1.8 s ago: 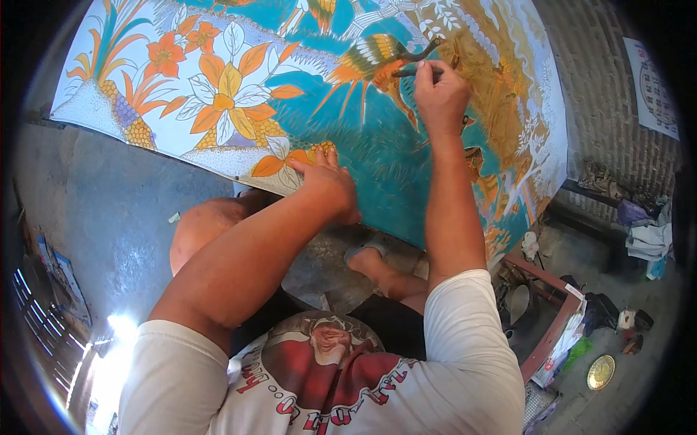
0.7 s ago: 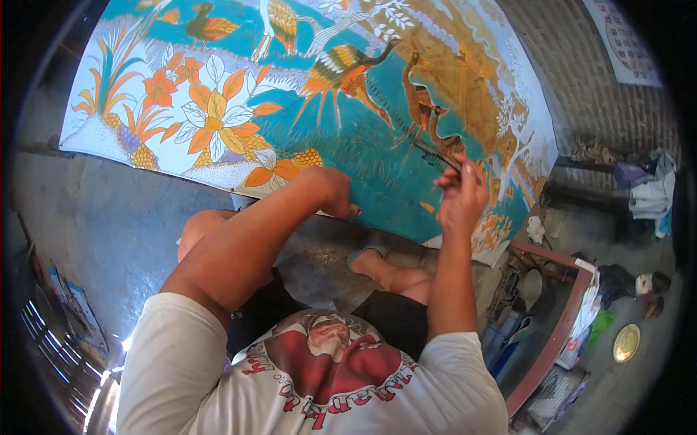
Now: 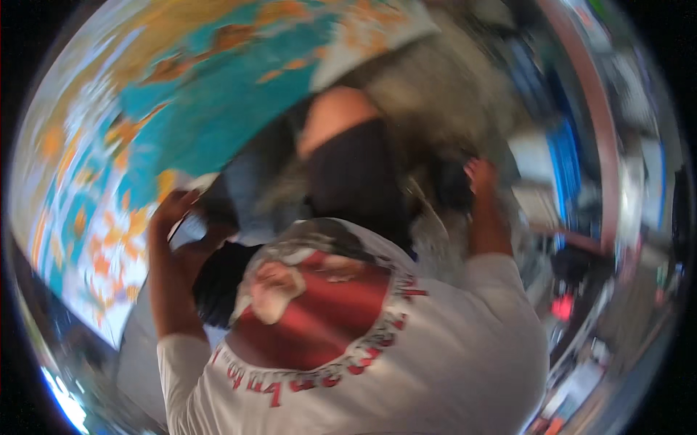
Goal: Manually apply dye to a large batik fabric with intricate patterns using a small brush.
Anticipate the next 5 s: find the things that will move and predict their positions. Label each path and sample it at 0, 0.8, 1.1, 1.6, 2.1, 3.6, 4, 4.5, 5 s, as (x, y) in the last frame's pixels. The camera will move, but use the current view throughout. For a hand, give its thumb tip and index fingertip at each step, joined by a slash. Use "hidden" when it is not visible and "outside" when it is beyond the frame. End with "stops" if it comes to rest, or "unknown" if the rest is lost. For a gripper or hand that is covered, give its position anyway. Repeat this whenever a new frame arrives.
small dark dye brush: (354, 128) (464, 182) (419, 46) (137, 107) (135, 111) (136, 115) (140, 111) (143, 109) (145, 108)
left hand: (192, 197)/(189, 205) (155, 261)/(147, 260) (166, 276)/(151, 271) (157, 284)/(150, 280) stops
right hand: (455, 168)/(451, 157) (468, 185)/(463, 184) (439, 60)/(424, 50) (144, 94)/(141, 95) (141, 103)/(138, 104) (140, 107)/(138, 108) (144, 104)/(141, 106) (148, 102)/(144, 104) (150, 101)/(145, 103)

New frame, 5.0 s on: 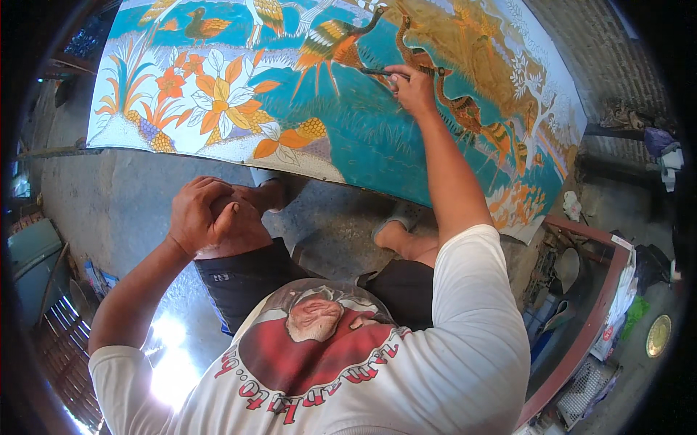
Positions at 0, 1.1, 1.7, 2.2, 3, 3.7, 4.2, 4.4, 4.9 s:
small dark dye brush: (381, 73) (393, 78) (385, 70) (379, 69) (495, 205) (432, 348) (489, 326) (518, 312) (409, 52)
right hand: (391, 76)/(386, 70) (403, 82)/(398, 77) (387, 71)/(383, 67) (385, 70)/(383, 66) (515, 219)/(508, 211) (432, 350)/(431, 346) (460, 353)/(460, 345) (514, 328)/(514, 321) (444, 72)/(431, 61)

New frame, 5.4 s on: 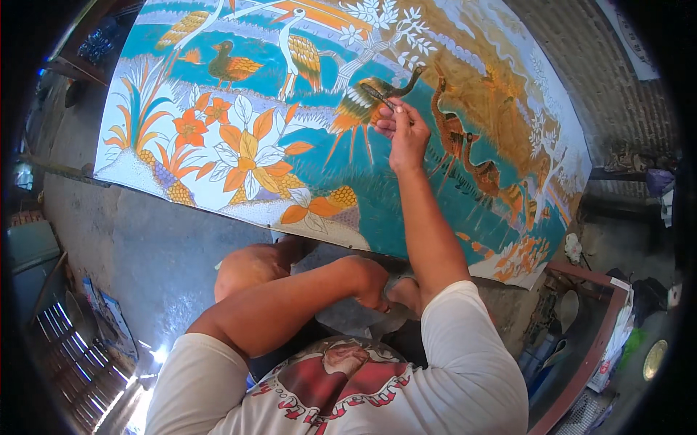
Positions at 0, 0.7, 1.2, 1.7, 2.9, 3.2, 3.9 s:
small dark dye brush: (384, 100) (384, 98) (391, 97) (400, 103) (364, 109) (385, 105) (410, 106)
right hand: (399, 108)/(392, 101) (398, 105)/(392, 98) (405, 105)/(399, 99) (415, 113)/(409, 106) (375, 117)/(371, 110) (392, 108)/(386, 101) (428, 116)/(422, 109)

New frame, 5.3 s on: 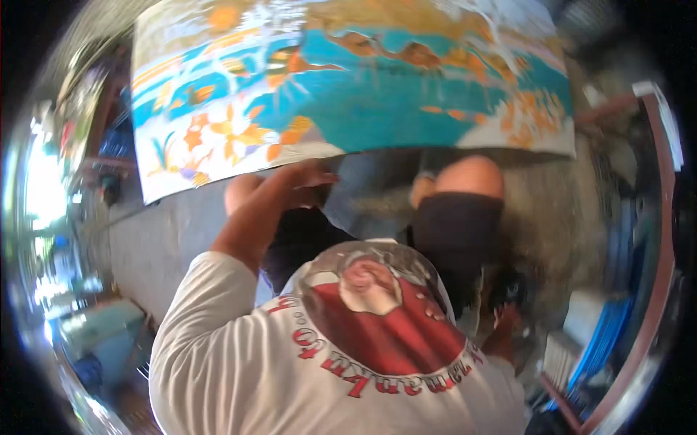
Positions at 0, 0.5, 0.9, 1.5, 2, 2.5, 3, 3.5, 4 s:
small dark dye brush: hidden (580, 168) (307, 24) (248, 69) (247, 74) (245, 74) (246, 81) (243, 80) (248, 74)
left hand: (334, 188)/(330, 179) (332, 162)/(326, 161) (318, 153)/(309, 142) (285, 137)/(265, 120) unknown
right hand: (513, 302)/(510, 297) (586, 191)/(580, 178) (338, 17)/(327, 16) (257, 65)/(253, 65) (253, 70)/(250, 70) (250, 70)/(248, 70) (250, 78)/(249, 78) (249, 76)/(247, 77) (252, 72)/(250, 72)

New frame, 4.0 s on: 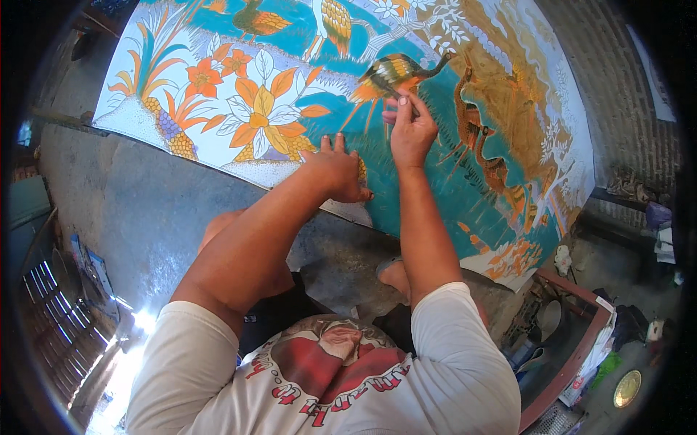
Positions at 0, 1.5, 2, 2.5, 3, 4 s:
small dark dye brush: (393, 92) (376, 95) (378, 95) (385, 96) (377, 102) (386, 117)
right hand: (401, 99)/(396, 92) (388, 101)/(384, 95) (392, 101)/(387, 95) (395, 102)/(392, 95) (386, 107)/(383, 101) (405, 127)/(399, 119)

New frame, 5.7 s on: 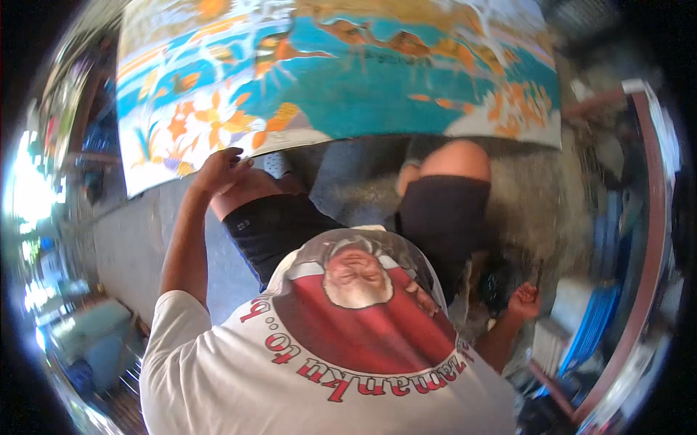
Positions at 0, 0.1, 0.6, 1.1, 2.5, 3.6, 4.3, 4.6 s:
small dark dye brush: (538, 278) (557, 254) (352, 22) (274, 73) (278, 71) (279, 69) (275, 74) (276, 76)
left hand: (248, 164)/(241, 154) (241, 177)/(234, 161) (236, 183)/(230, 174) stops
right hand: (540, 292)/(536, 293) (559, 270)/(556, 265) (386, 22)/(373, 19) (281, 69)/(279, 68) (285, 69)/(282, 67) (284, 68)/(284, 68) (280, 72)/(281, 71) (280, 74)/(280, 73)

